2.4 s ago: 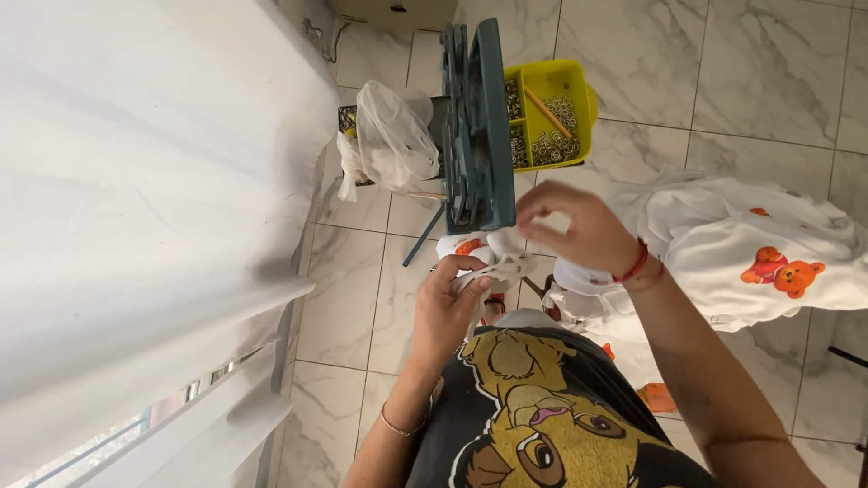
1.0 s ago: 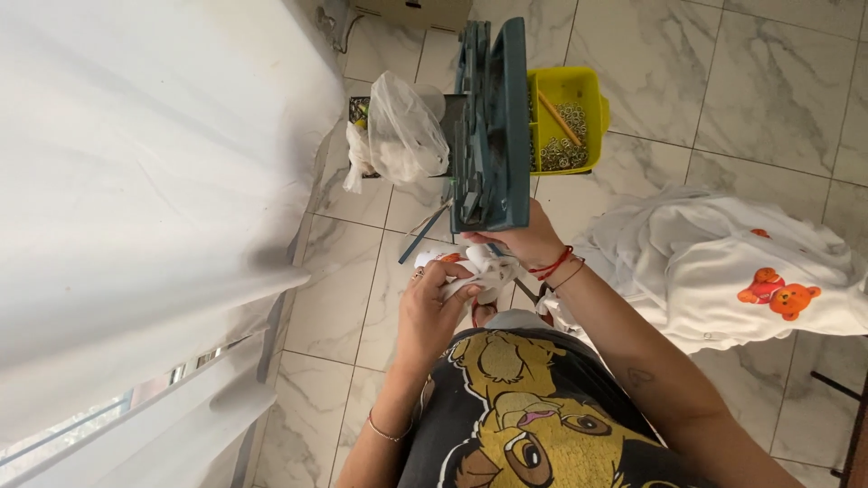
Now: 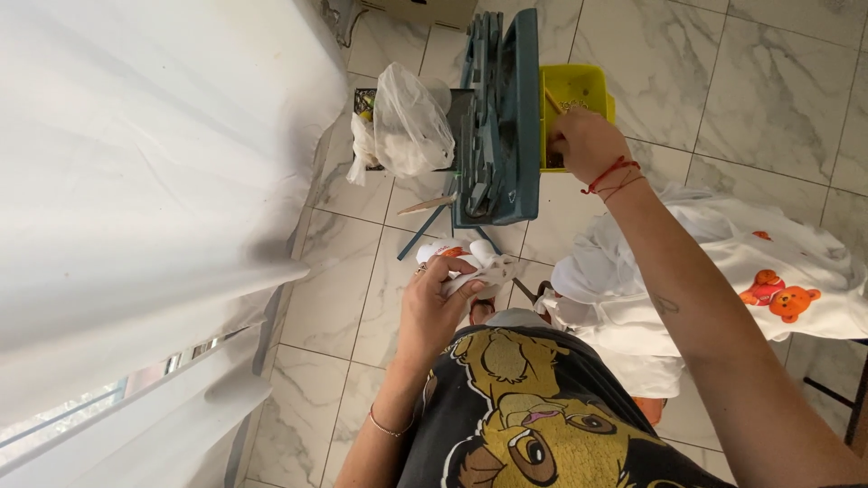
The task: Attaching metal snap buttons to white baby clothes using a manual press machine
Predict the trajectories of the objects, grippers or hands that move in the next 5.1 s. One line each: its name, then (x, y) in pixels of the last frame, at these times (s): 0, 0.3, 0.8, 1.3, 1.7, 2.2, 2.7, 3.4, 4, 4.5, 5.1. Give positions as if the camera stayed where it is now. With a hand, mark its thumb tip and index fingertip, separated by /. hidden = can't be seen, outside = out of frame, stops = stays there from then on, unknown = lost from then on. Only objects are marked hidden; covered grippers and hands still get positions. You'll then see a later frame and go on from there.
white baby garment with orange bear print: (472, 264) (466, 261) (458, 264) (452, 257) (463, 262) (477, 288) (479, 281) (467, 257) (456, 237) (463, 236) (464, 247)
left hand: (484, 281)/(470, 271) (479, 282)/(466, 272) (465, 273)/(453, 267) (445, 269)/(437, 267) (429, 278)/(420, 273) (458, 294)/(454, 295) (463, 293)/(463, 287) (463, 252)/(459, 249) (458, 220)/(453, 223) (460, 221)/(453, 222) (465, 240)/(465, 233)
right hand: (556, 144)/(553, 142) (561, 135)/(560, 131) (480, 197)/(484, 186) (490, 228)/(492, 208) (522, 249)/(509, 236) (536, 264)/(520, 254) (513, 285)/(504, 260) (484, 255)/(483, 247) (462, 200)/(469, 211) (480, 234)/(485, 233) (482, 259)/(481, 242)

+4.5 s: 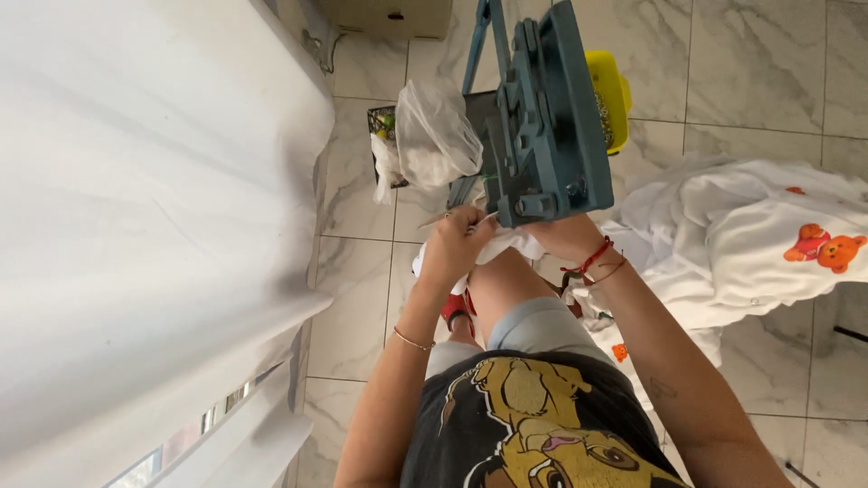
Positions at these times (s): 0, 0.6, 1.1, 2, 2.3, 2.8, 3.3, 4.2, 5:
white baby garment with orange bear print: (499, 241) (507, 253) (571, 271) (551, 256) (531, 251) (528, 262) (540, 261) (528, 263) (532, 275)
left hand: (494, 227)/(485, 230) (508, 245)/(505, 238) (573, 258)/(570, 247) (565, 254)/(555, 255) (542, 266)/(542, 264) (540, 272)/(536, 268) (543, 273)/(539, 268) (534, 274)/(529, 270) (533, 277)/(530, 273)
right hand: (519, 237)/(521, 235) (526, 261)/(522, 244) (579, 248)/(586, 242) (552, 99)/(557, 101) (523, 86)/(535, 100) (539, 110)/(552, 122) (522, 209)/(511, 204) (570, 133)/(570, 124) (522, 251)/(516, 242)

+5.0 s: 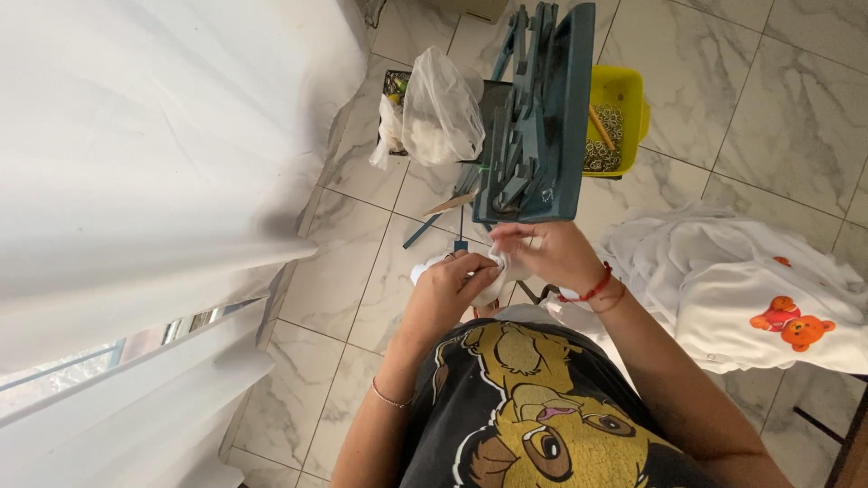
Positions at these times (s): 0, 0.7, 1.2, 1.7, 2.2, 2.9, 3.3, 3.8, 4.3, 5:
white baby garment with orange bear print: (496, 271) (472, 266) (443, 269) (443, 272) (451, 274) (488, 253) (483, 240) (484, 235) (487, 246) (545, 300)
left hand: (496, 272)/(495, 268) (443, 276)/(447, 262) (407, 260)/(423, 259) (402, 261)/(417, 258) (412, 288)/(431, 268) (483, 235)/(488, 232) (478, 214)/(479, 219) (481, 217)/(477, 221) (477, 216)/(473, 219) (558, 316)/(559, 311)
right hand: (494, 245)/(492, 235) (497, 282)/(498, 253) (483, 289)/(488, 285) (460, 280)/(447, 272) (464, 272)/(458, 277) (511, 243)/(504, 237) (497, 212)/(496, 204) (505, 203)/(511, 198) (502, 222)/(508, 211) (575, 322)/(578, 319)

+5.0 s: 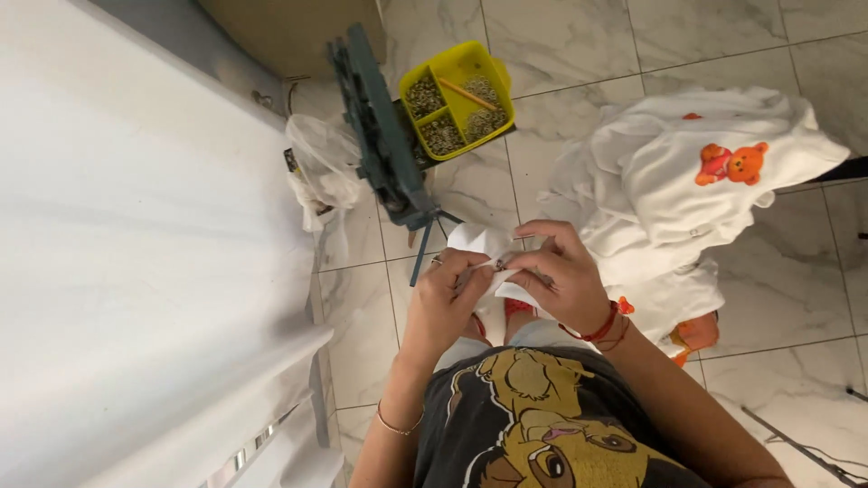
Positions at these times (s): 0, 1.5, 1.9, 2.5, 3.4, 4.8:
white baby garment with orange bear print: (488, 264) (687, 303) (678, 232) (669, 159) stops
white baby garment with orange bear print: (658, 301) (658, 301) (658, 301) (658, 301) (657, 305) (555, 320)
left hand: (485, 272)/(487, 267) (758, 320)/(755, 306) unknown
right hand: (509, 269)/(509, 265) (751, 312)/(752, 304) unknown

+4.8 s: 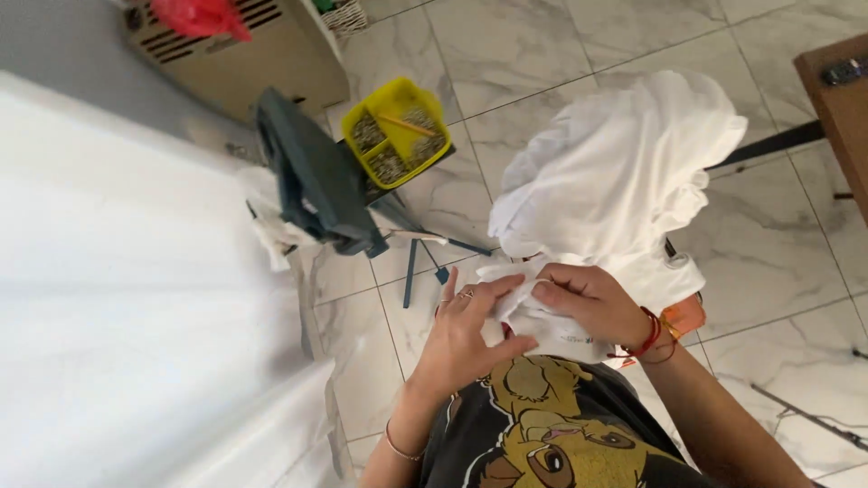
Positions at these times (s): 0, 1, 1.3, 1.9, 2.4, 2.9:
white baby garment with orange bear print: (536, 319) (410, 250) (405, 252) (404, 262) (404, 251) (399, 250)
left hand: (535, 347)/(518, 287) (400, 250)/(423, 271) (417, 250)/(404, 242) (427, 260)/(439, 262) (411, 254)/(416, 255) (409, 253)/(413, 253)
right hand: (538, 288)/(540, 305) (439, 240)/(430, 237) (438, 229)/(431, 232) (412, 123)/(424, 128) (418, 121)/(423, 134) (400, 203)/(397, 196)

